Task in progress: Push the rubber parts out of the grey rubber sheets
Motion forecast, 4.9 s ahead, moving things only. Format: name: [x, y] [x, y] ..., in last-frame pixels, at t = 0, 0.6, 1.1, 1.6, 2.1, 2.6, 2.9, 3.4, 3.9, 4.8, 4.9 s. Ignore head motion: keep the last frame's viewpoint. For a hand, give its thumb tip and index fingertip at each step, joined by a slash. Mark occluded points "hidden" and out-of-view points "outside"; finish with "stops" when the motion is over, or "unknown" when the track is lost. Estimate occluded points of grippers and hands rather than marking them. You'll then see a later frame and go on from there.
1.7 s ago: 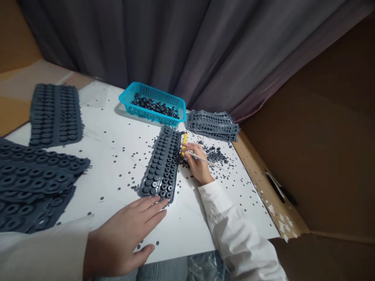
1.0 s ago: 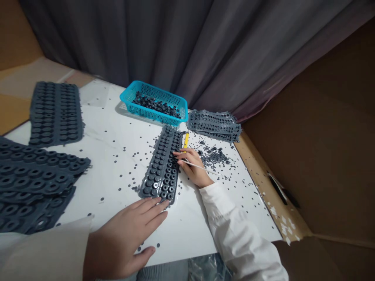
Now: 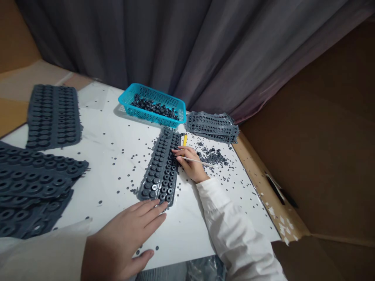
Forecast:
grey rubber sheet with round parts: [162, 165] [163, 165] [163, 164] [163, 165] [164, 165] [163, 165] [165, 165] [164, 165] [166, 165] [164, 185] [163, 185]
thin white stick tool: [196, 161] [199, 157] [196, 159] [200, 153] [194, 156] [199, 148] [196, 148] [199, 145] [201, 142] [201, 146] [200, 148]
left hand: [145, 245]/[170, 218] [146, 245]/[170, 218] [146, 246]/[170, 219] [145, 246]/[170, 219] [144, 246]/[170, 219] [143, 244]/[168, 219] [146, 246]/[169, 218] [144, 243]/[169, 218] [145, 241]/[169, 216] [147, 232]/[151, 236] [147, 234]/[150, 237]
right hand: [177, 157]/[175, 157] [181, 149]/[178, 149] [176, 154]/[174, 152] [183, 146]/[179, 145] [181, 144]/[178, 142] [180, 144]/[178, 144] [185, 139]/[182, 138] [181, 141]/[179, 141] [185, 137]/[182, 138] [181, 142]/[178, 143] [179, 146]/[177, 147]

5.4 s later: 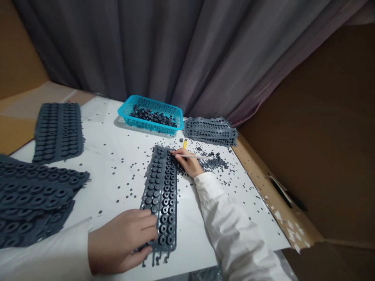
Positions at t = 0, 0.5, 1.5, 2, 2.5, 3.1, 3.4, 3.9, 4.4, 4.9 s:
thin white stick tool: [194, 156] [195, 157] [197, 155] [189, 157] [209, 158] [198, 268] [200, 270] outside [218, 207] [199, 195]
left hand: [146, 244]/[151, 247] [146, 243]/[151, 247] [146, 245]/[152, 245] [145, 247]/[152, 246] [147, 229]/[153, 218] [147, 241]/[151, 234] [147, 240]/[151, 233] [145, 240]/[153, 228] [146, 245]/[153, 227] [150, 212]/[153, 205]
right hand: [176, 155]/[174, 155] [176, 155]/[173, 155] [177, 152]/[175, 151] [175, 150]/[172, 149] [186, 157]/[183, 156] [162, 264]/[158, 260] [161, 265]/[158, 260] [158, 258]/[153, 266] [193, 182]/[189, 176] [174, 195]/[172, 195]

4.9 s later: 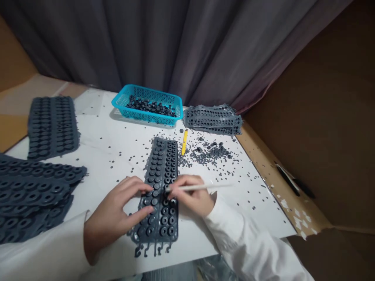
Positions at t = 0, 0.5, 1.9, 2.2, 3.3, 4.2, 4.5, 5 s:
grey rubber sheet with round parts: [161, 186] [162, 184] [163, 186] [163, 184] [162, 187] [160, 177] [159, 173] [159, 171]
thin white stick tool: [199, 187] [208, 175] [203, 151] [203, 152] [205, 153] [198, 195] [198, 220] [196, 232]
left hand: [150, 204]/[153, 198] [147, 199]/[149, 206] [170, 137]/[166, 132] [170, 136]/[167, 131] [172, 146]/[170, 135] [162, 143]/[159, 136] [143, 218]/[151, 196] [146, 222]/[150, 196]
right hand: [173, 187]/[171, 187] [186, 176]/[185, 176] [183, 144]/[183, 145] [182, 147]/[183, 148] [183, 149]/[183, 149] [169, 188]/[166, 188] [165, 219]/[162, 221] [162, 222]/[163, 218]

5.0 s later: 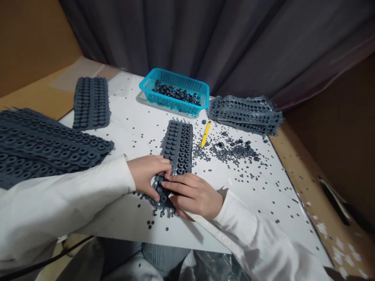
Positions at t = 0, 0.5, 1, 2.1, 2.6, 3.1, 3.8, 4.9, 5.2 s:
thin white stick tool: [206, 226] [210, 214] [208, 217] [213, 227] [212, 208] [208, 229] [212, 209] [208, 212] [211, 199]
left hand: [159, 202]/[165, 180] [157, 204]/[165, 179] [157, 203]/[165, 179] [159, 201]/[166, 178] [163, 192]/[165, 179] [163, 189]/[166, 179] [162, 190]/[166, 179] [165, 183]/[164, 182] [165, 182]/[165, 182]
right hand: [173, 206]/[174, 203] [177, 200]/[176, 198] [176, 204]/[174, 201] [184, 185]/[177, 175] [179, 205]/[178, 201] [175, 197]/[174, 200] [178, 199]/[175, 194] [179, 186]/[175, 183] [180, 190]/[177, 187]

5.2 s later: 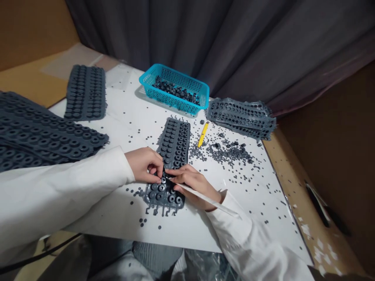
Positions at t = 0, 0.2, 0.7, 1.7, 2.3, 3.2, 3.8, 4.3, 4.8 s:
thin white stick tool: [206, 198] [205, 204] [205, 202] [207, 199] [196, 212] [201, 182] [198, 197] [211, 164] [204, 166]
right hand: [175, 188]/[172, 185] [173, 191]/[171, 186] [172, 191]/[170, 186] [173, 189]/[170, 185] [174, 178]/[168, 174] [177, 168]/[171, 166] [173, 171]/[167, 167] [181, 155]/[177, 154] [178, 162]/[175, 161]

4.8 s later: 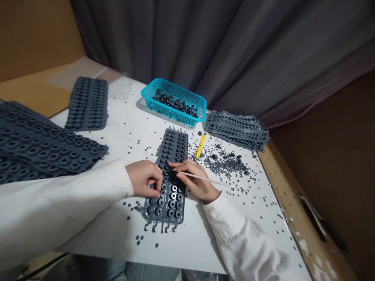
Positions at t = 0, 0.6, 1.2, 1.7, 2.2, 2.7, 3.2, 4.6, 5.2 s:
thin white stick tool: [203, 179] [197, 189] [200, 184] [201, 169] [202, 170] [202, 167] [201, 166] [193, 171] [199, 155]
right hand: [177, 175]/[174, 173] [177, 166]/[173, 164] [175, 168]/[172, 168] [177, 163]/[174, 162] [176, 165]/[172, 162] [179, 156]/[175, 154] [176, 159]/[173, 157] [178, 150]/[173, 149] [177, 151]/[175, 150]

